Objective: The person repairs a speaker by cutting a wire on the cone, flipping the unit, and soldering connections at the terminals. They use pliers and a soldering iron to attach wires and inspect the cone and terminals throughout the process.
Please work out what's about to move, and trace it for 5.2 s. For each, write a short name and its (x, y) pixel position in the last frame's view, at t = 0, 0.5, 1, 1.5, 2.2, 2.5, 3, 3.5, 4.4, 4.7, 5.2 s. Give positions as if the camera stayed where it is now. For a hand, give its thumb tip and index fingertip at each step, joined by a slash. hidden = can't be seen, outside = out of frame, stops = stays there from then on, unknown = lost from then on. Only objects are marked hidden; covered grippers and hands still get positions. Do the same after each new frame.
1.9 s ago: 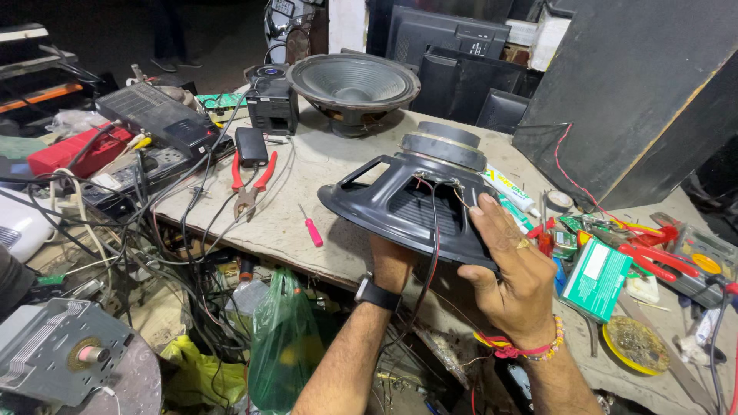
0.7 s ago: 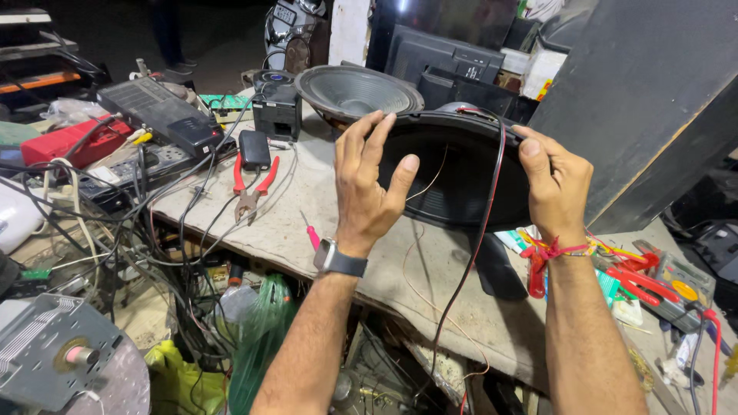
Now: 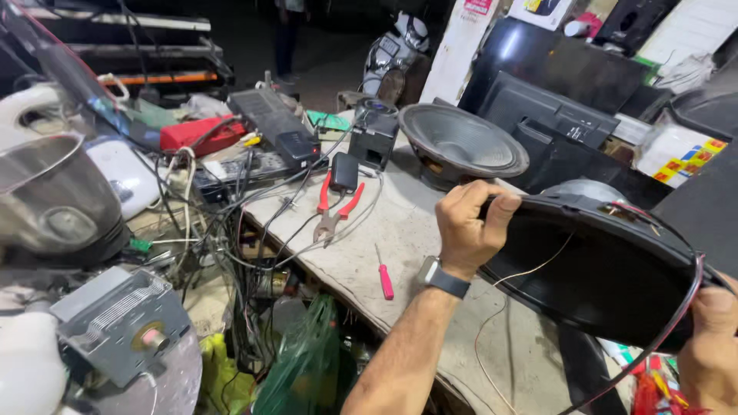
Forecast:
black speaker with attached wires: (594, 263) (625, 198) (634, 242) (627, 242) (614, 243) (622, 239) (626, 240) (617, 226) (621, 227) (619, 226) (611, 230)
red and yellow cutting pliers: outside outside outside outside outside outside outside outside outside (690, 388) (629, 274)
left hand: (525, 163)/(513, 167) (572, 139)/(554, 135) (725, 214)/(707, 203) unknown
right hand: outside/(714, 256) outside/(722, 252) outside outside (662, 317)/(685, 322) (689, 330)/(716, 326) outside outside outside outside/(658, 387) (649, 282)/(594, 258)

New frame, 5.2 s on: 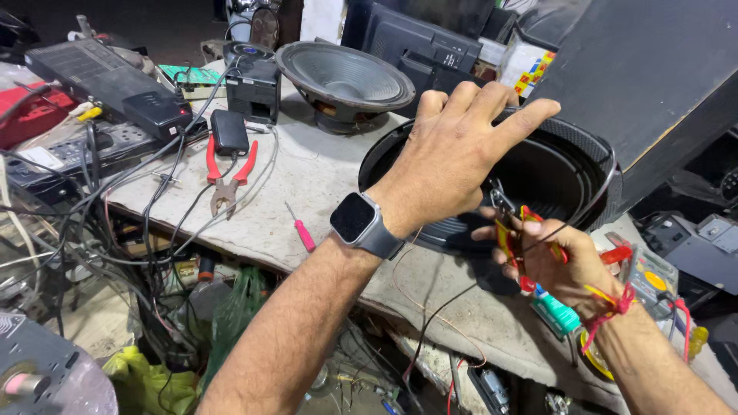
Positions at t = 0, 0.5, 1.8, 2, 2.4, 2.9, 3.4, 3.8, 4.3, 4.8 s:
red and yellow cutting pliers: (515, 228) (509, 214) (505, 205) (509, 203) (510, 204) (513, 208) (501, 221) (489, 248) (514, 214) (510, 205)
left hand: (484, 151)/(573, 83) (491, 167)/(560, 99) (494, 184)/(562, 100) (483, 176)/(561, 99) (496, 181)/(563, 102) (489, 177)/(563, 104) (493, 183)/(559, 106) (482, 175)/(557, 101) (488, 176)/(568, 109) (499, 181)/(569, 111)
right hand: (530, 220)/(485, 208) (505, 213)/(484, 222) (494, 218)/(486, 213) (501, 222)/(486, 209) (506, 212)/(492, 211) (513, 207)/(490, 204) (498, 247)/(480, 227) (485, 269)/(462, 239) (512, 221)/(486, 214) (506, 210)/(488, 210)

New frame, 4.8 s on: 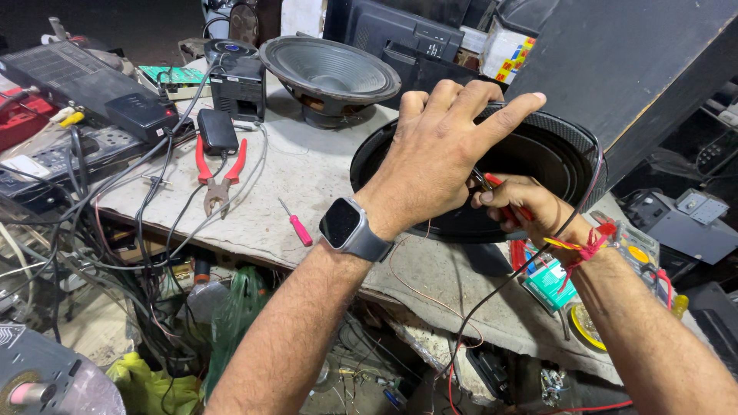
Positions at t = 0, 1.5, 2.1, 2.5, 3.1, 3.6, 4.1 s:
black speaker with attached wires: (480, 172) (479, 174) (483, 173) (481, 172) (471, 155) (464, 150) (417, 233)
red and yellow cutting pliers: (494, 190) (499, 208) (481, 195) (486, 191) (526, 257) (629, 147) (554, 233)
left hand: (481, 168)/(538, 97) (451, 155)/(532, 92) (456, 137)/(519, 101) (458, 142)/(518, 102) (468, 97)/(471, 73) (467, 67)/(463, 62) (465, 125)/(469, 114)
right hand: (490, 196)/(474, 197) (500, 228)/(482, 214) (481, 214)/(463, 200) (483, 206)/(470, 203) (526, 276)/(510, 237) (611, 147)/(601, 127) (536, 229)/(551, 217)

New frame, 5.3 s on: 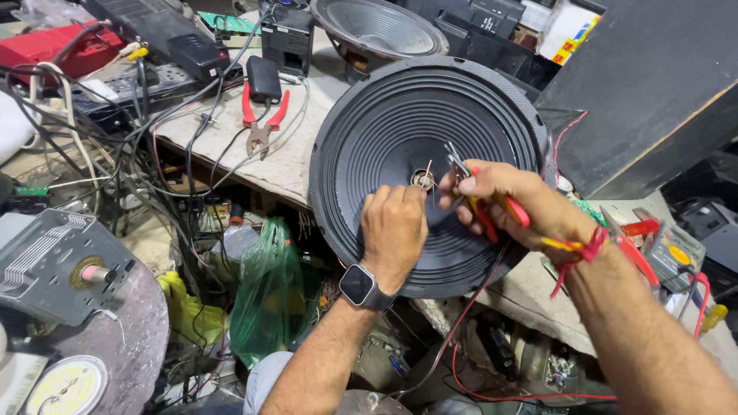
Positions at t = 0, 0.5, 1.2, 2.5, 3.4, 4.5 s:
black speaker with attached wires: (430, 176) (423, 168) (417, 167) (423, 174) (430, 177) (428, 183)
red and yellow cutting pliers: (479, 194) (455, 188) (449, 187) (596, 244) stops
left hand: (423, 195)/(419, 195) (405, 179)/(403, 183) (400, 191)/(399, 182) (412, 185)/(409, 184) (433, 179)/(429, 175) (438, 185)/(436, 177)
right hand: (469, 187)/(447, 190) (433, 172)/(438, 199) (432, 171)/(443, 198) (580, 196)/(618, 184) (534, 152)/(537, 146) (523, 158)/(531, 148)

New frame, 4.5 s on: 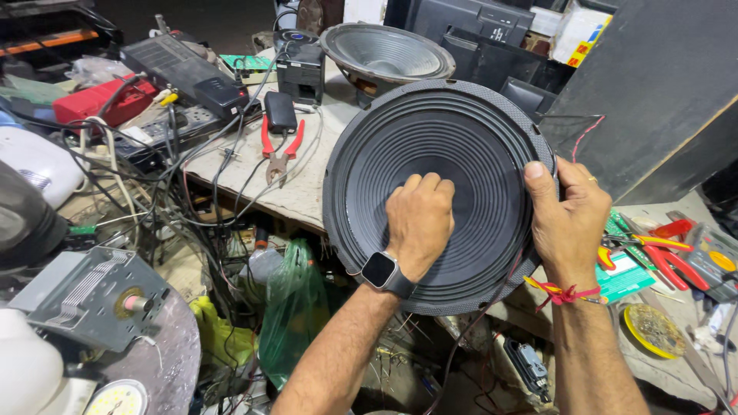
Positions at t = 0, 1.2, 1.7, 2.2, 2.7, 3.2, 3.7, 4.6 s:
black speaker with attached wires: (439, 196) (443, 192) (440, 191) (446, 192) (434, 198) (488, 97) (470, 124) (464, 176)
left hand: (450, 197)/(448, 189) (444, 197)/(443, 192) (450, 190)/(442, 191) (449, 195)/(434, 173) (337, 149)/(344, 158) (365, 73)/(388, 61) (346, 98)/(383, 98) (498, 238)/(443, 148)
right hand: (532, 165)/(541, 154) (526, 166)/(540, 151) (520, 168)/(538, 152) (533, 165)/(541, 152) (535, 160)/(539, 166) (601, 56)/(619, 59) (538, 111)/(572, 100) (637, 228)/(545, 187)

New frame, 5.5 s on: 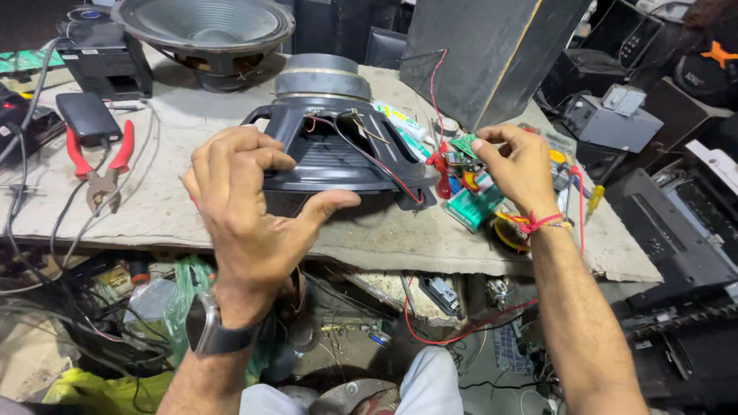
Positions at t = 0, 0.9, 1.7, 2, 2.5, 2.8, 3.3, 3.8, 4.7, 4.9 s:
black speaker with attached wires: (326, 141) (318, 151) (328, 166) (328, 163) (330, 192) (320, 211) (319, 211) (309, 208) stops
left hand: (356, 201)/(288, 170) (408, 194)/(325, 168) (430, 213)/(343, 207) (424, 220)/(350, 202) (376, 272)/(315, 249) (361, 306)/(289, 278) (337, 310)/(251, 257) (316, 273)/(307, 258) (310, 259)/(305, 246) (309, 259)/(309, 243)
right hand: (478, 145)/(480, 141) (348, 274)/(375, 165) (356, 182)/(366, 168) (352, 184)/(379, 173) (373, 283)/(384, 211) (329, 330)/(356, 257) (390, 299)/(395, 286) (353, 254)/(364, 254) (340, 244)/(346, 237) (340, 250)/(349, 244)

